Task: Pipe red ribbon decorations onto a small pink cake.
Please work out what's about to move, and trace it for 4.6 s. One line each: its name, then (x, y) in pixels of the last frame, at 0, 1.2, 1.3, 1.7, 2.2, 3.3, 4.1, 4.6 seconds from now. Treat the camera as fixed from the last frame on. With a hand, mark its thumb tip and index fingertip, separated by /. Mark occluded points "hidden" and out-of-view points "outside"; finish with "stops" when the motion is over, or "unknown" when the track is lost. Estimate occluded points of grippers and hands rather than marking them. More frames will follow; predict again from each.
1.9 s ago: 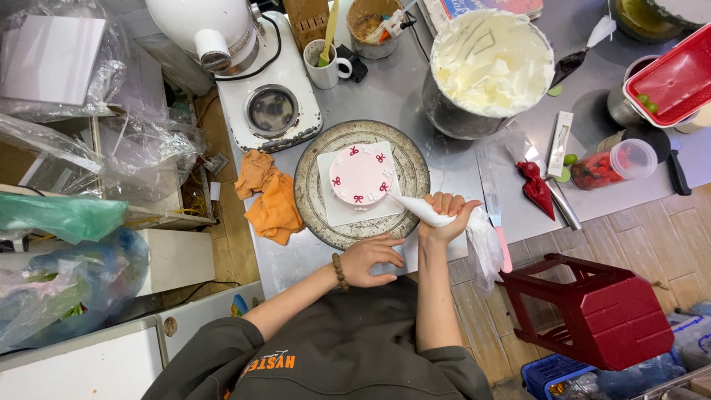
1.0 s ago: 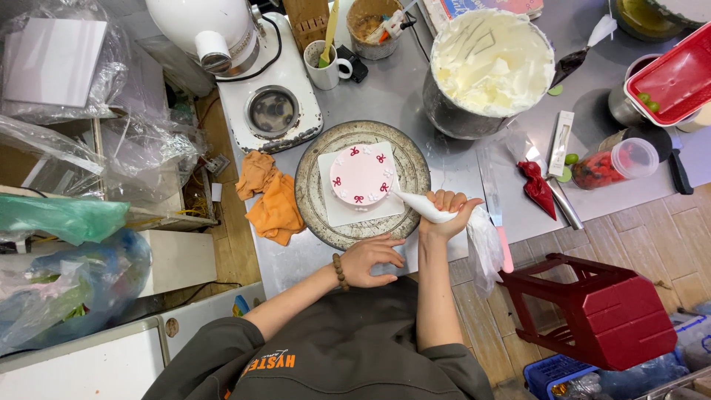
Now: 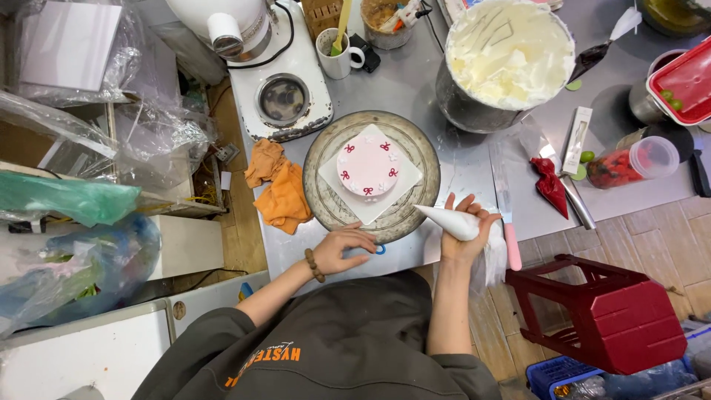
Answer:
white piping bag: (458, 223) (439, 211) (439, 211) (437, 213) (437, 213) (437, 213) stops
left hand: (365, 257)/(370, 251) (383, 286)/(386, 278) stops
right hand: (503, 217)/(482, 221) (493, 206)/(460, 217) (493, 206)/(460, 217) (492, 206)/(460, 216) (493, 205)/(459, 218) (493, 205)/(458, 217) (494, 203)/(460, 215) (494, 200)/(460, 211)

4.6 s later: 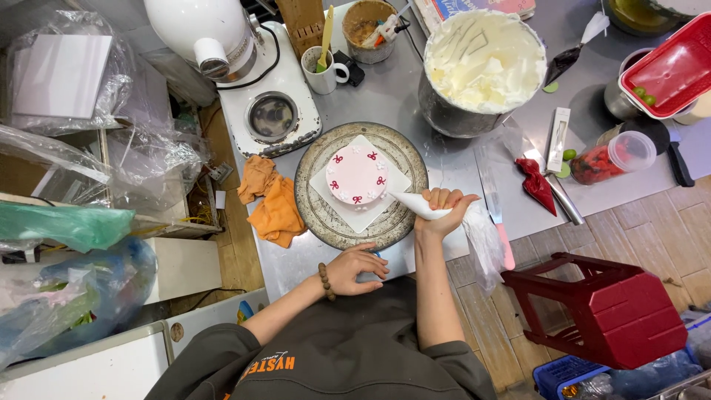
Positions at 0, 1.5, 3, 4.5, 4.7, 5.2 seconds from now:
white piping bag: (429, 208) (536, 166) (503, 129) stops
red piping bag: (537, 187) (537, 187) (516, 236) (340, 267) (348, 268) (388, 199)
left hand: (378, 286)/(380, 281) (381, 298)/(387, 281) (393, 287)/(398, 274) (427, 296)/(433, 293) (434, 304)/(436, 302) (376, 269)/(383, 239)
right hand: (482, 198)/(450, 210) (524, 176)/(529, 188) (554, 211)/(542, 212) (392, 261)/(382, 258) (383, 254)/(378, 257) (490, 197)/(470, 188)

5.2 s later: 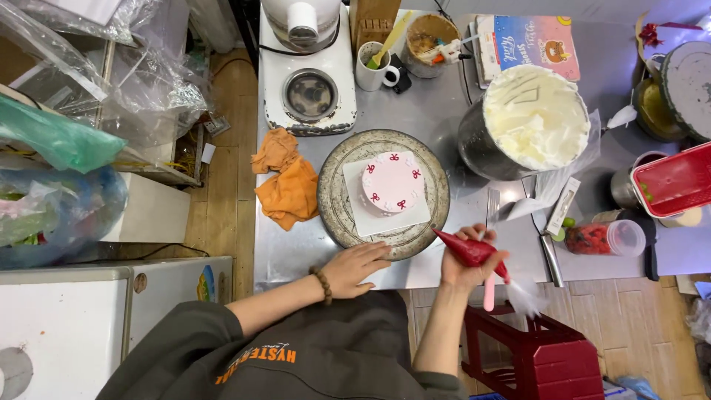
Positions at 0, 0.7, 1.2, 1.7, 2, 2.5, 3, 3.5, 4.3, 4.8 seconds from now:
red piping bag: (471, 251) (455, 242) (435, 252) (438, 259) (432, 256) (441, 249) (436, 250) (464, 238) (449, 253) (444, 255)
left hand: (373, 286)/(388, 260) (372, 293)/(398, 269) (370, 278)/(381, 266) (347, 249)/(351, 241) (350, 237)/(350, 232) (356, 223)/(343, 170) (351, 214)/(345, 190) (377, 254)/(377, 244) (355, 229)/(341, 176) (346, 227)/(351, 203)
right hand: (506, 255)/(489, 240) (499, 243)/(469, 245) (471, 246)/(456, 253) (467, 245)/(454, 252) (457, 242)/(442, 245) (460, 226)/(443, 233) (452, 225)/(436, 231) (476, 210)/(454, 212) (458, 227)/(438, 222) (451, 226)/(431, 224)

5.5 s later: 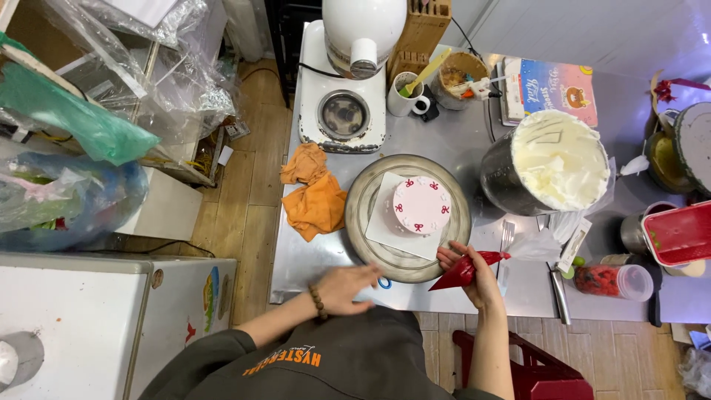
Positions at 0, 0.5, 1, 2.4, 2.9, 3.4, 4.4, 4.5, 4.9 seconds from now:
small pink cake on white square board: (418, 207) (418, 207) (417, 206) (401, 205) (395, 200) (389, 194) (320, 228) (314, 236) (311, 258)
red piping bag: (461, 271) (457, 278) (455, 275) (525, 278) stops
grey chipped cake turntable: (691, 147) (691, 147) (691, 147) (691, 147) (674, 157) (693, 140) (645, 284) (586, 291) (418, 206)
left hand: (367, 296)/(371, 273) (353, 257)/(352, 249) (372, 248)/(367, 232) (368, 249)/(369, 229) unknown
right hand: (471, 245)/(452, 242) (469, 252)/(451, 246) (468, 252)/(452, 246) (600, 236)/(594, 230) (647, 174)/(633, 167) (681, 148)/(684, 155) outside (656, 341)/(647, 293) (460, 238)/(454, 215)

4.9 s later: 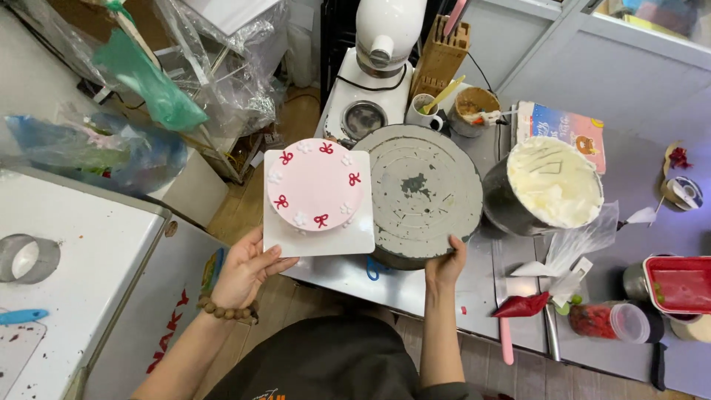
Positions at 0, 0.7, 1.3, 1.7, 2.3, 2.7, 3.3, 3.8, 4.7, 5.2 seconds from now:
small pink cake on white square board: (315, 189) (380, 189) (423, 182) (411, 163) stops
red piping bag: (522, 306) (522, 306) (522, 306) (522, 306) (522, 306) (522, 306) (533, 342) (486, 301) (447, 257) (450, 246)
grey chipped cake turntable: (414, 190) (428, 198) (425, 198) (405, 183) stops
left hand: (278, 245)/(284, 220) (332, 235)/(341, 213) (378, 221)/(385, 207) (389, 225)/(377, 210) (401, 292)/(412, 274) (432, 291)/(436, 273) (401, 296)/(410, 286) (369, 298)/(382, 294) (432, 349)/(483, 313) (411, 273)/(417, 267)
right hand: (453, 238)/(452, 220) (472, 241)/(464, 224) (478, 250)/(462, 238) (481, 315)/(471, 302) (508, 350)/(504, 338) (517, 317)/(518, 317) (551, 340)/(555, 332) (547, 319)/(504, 309) (451, 271)/(460, 241) (502, 267)/(458, 248)

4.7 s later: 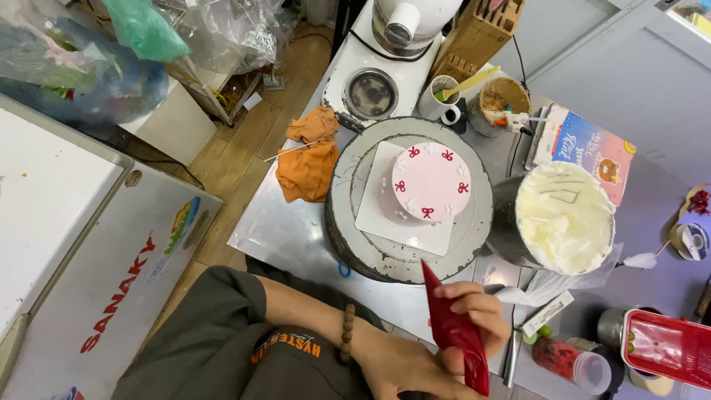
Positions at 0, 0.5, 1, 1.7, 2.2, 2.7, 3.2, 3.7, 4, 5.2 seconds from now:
red piping bag: (453, 326) (471, 299) (497, 306) (497, 307) (497, 305) (493, 305) (497, 309) (499, 309) (501, 309) (508, 316)
left hand: outside (406, 319)/(415, 312) (430, 331)/(438, 322) (435, 331)/(440, 323) (433, 330)/(438, 322) (433, 331)/(437, 322) (432, 328)/(436, 322) (433, 326)/(433, 321) (433, 327)/(434, 321) (446, 333)/(444, 328)
right hand: (457, 362)/(475, 321) (507, 330)/(464, 296) (513, 331)/(468, 296) (514, 325)/(464, 297) (511, 327)/(464, 298) (511, 326)/(460, 299) (511, 328)/(459, 300) (509, 330)/(458, 301) (509, 330)/(458, 301) (520, 341)/(473, 311)

